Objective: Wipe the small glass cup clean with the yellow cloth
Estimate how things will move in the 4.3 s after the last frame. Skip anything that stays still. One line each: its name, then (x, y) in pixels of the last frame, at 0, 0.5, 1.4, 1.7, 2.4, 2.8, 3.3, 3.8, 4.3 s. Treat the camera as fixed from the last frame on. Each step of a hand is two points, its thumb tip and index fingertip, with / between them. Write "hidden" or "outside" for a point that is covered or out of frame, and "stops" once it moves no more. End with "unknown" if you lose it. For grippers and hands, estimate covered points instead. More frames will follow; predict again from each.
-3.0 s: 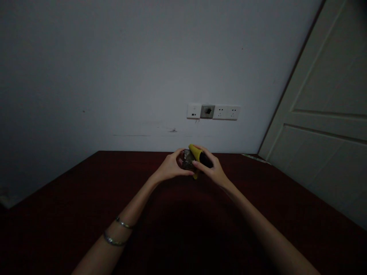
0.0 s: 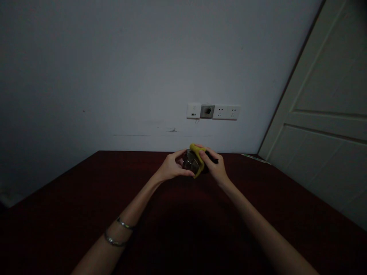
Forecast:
left hand: (194, 176)/(192, 151) (189, 167)/(189, 151) (195, 176)/(192, 157) (194, 176)/(191, 159) (196, 176)/(193, 156) (193, 174)/(191, 157) (192, 169)/(192, 160) (196, 172)/(194, 159) (196, 175)/(193, 160)
right hand: (199, 152)/(195, 148) (191, 165)/(188, 150) (192, 161)/(193, 146) (191, 161)/(191, 147) (195, 154)/(191, 148) (191, 163)/(187, 156) (191, 164)/(187, 156) (199, 154)/(194, 147) (194, 156)/(190, 151)

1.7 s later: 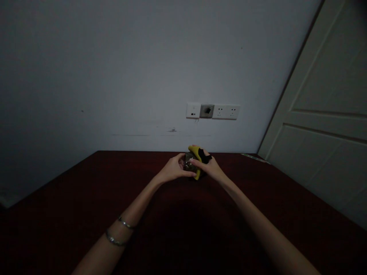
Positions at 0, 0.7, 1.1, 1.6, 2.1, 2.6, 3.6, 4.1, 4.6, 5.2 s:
small glass cup: (190, 163) (191, 163) (186, 163) (185, 162) (191, 159) (189, 163) (191, 161) (189, 164) (182, 164) (181, 161)
yellow and black cloth: (198, 159) (198, 157) (193, 157) (193, 156) (199, 156) (196, 157) (198, 158) (198, 161) (189, 161) (189, 159)
right hand: (191, 160)/(191, 147) (195, 153)/(191, 148) (191, 163)/(187, 155) (191, 164)/(187, 156) (199, 154)/(194, 147) (194, 156)/(190, 150) (190, 170)/(193, 146) (191, 165)/(191, 148) (186, 169)/(182, 160) (185, 167)/(181, 160)

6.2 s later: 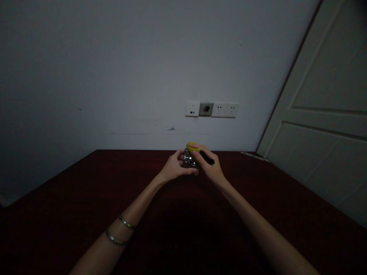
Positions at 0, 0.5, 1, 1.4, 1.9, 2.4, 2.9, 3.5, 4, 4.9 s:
yellow and black cloth: (196, 152) (198, 155) (198, 154) (200, 157) (199, 158) (200, 162) (204, 161) (202, 170) (197, 160) (199, 154)
left hand: (196, 171)/(190, 155) (196, 174)/(192, 155) (196, 174)/(191, 154) (195, 171)/(192, 156) (192, 159)/(191, 157) (196, 158)/(195, 162) (194, 172)/(195, 161) (195, 174)/(192, 152) (194, 168)/(188, 148) (194, 169)/(191, 146)
right hand: (194, 154)/(189, 147) (195, 153)/(190, 148) (196, 153)/(191, 147) (198, 150)/(192, 144) (196, 163)/(194, 143) (192, 174)/(192, 146) (194, 171)/(195, 148) (192, 164)/(190, 153) (195, 150)/(196, 140) (195, 152)/(193, 144)

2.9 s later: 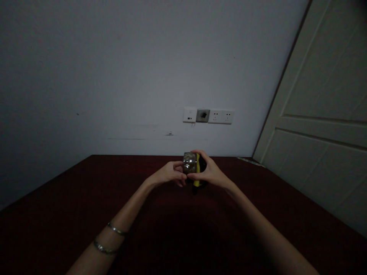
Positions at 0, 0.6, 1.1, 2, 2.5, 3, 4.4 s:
small glass cup: (190, 163) (186, 164) (183, 162) (185, 164) (185, 166) (185, 167) (182, 163)
yellow and black cloth: (199, 167) (197, 176) (193, 166) (194, 160) (193, 159) (193, 160) (190, 159)
left hand: (189, 178)/(191, 167) (191, 180)/(188, 157) (190, 174)/(184, 153) (189, 175)/(187, 152) (189, 178)/(187, 154) stops
right hand: (189, 177)/(190, 153) (187, 170)/(186, 158) (191, 156)/(192, 146) (190, 158)/(188, 150) (190, 159)/(186, 153) (190, 160)/(185, 154) (189, 165)/(184, 156)

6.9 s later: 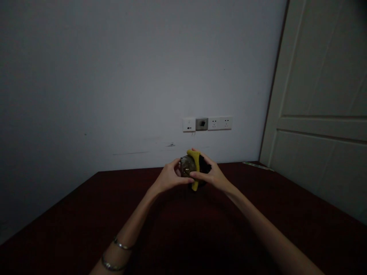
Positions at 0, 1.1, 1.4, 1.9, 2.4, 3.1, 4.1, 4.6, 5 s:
small glass cup: (188, 167) (182, 176) (181, 175) (182, 178) (188, 172) stops
yellow and black cloth: (197, 166) (191, 172) (190, 172) (191, 173) (196, 167) (195, 168) (192, 168) (202, 172) (211, 183)
left hand: (194, 181)/(189, 163) (193, 187)/(190, 163) (194, 186)/(189, 163) (195, 189)/(193, 169) (197, 186)/(193, 168) (195, 183)/(193, 171) (197, 184)/(192, 170) (192, 180)/(193, 171) (191, 174)/(192, 172)
right hand: (192, 173)/(192, 149) (187, 182)/(181, 166) (187, 184)/(180, 171) (188, 185)/(180, 175) (195, 172)/(190, 163) (195, 175)/(189, 165) (192, 172)/(185, 166) (205, 154)/(198, 156) (200, 183)/(194, 157)

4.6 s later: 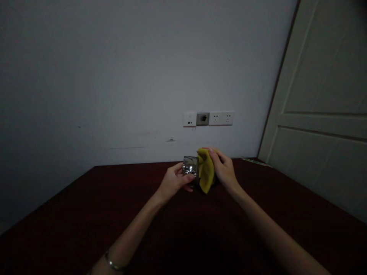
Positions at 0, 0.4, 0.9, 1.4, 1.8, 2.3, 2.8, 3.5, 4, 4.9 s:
small glass cup: (190, 167) (189, 167) (189, 169) (195, 174) (192, 173) (190, 171) stops
yellow and black cloth: (206, 169) (215, 181) (211, 188) (224, 193) (222, 192) (218, 190) (207, 162) (200, 169) (192, 165) (200, 168)
left hand: (196, 177)/(195, 167) (194, 171)/(194, 168) (193, 169)/(194, 174) (196, 194)/(185, 156) (200, 195)/(192, 161) (198, 185)/(188, 159) (196, 185)/(189, 159) (197, 182)/(186, 157) (192, 181)/(190, 158) (196, 182)/(191, 163)
right hand: (209, 149)/(201, 151) (204, 181)/(198, 152) (195, 187)/(191, 155) (200, 182)/(192, 168) (197, 178)/(190, 169) (204, 181)/(195, 168) (202, 155)/(205, 148) (198, 164)/(193, 157) (191, 181)/(183, 171) (200, 167)/(194, 159)

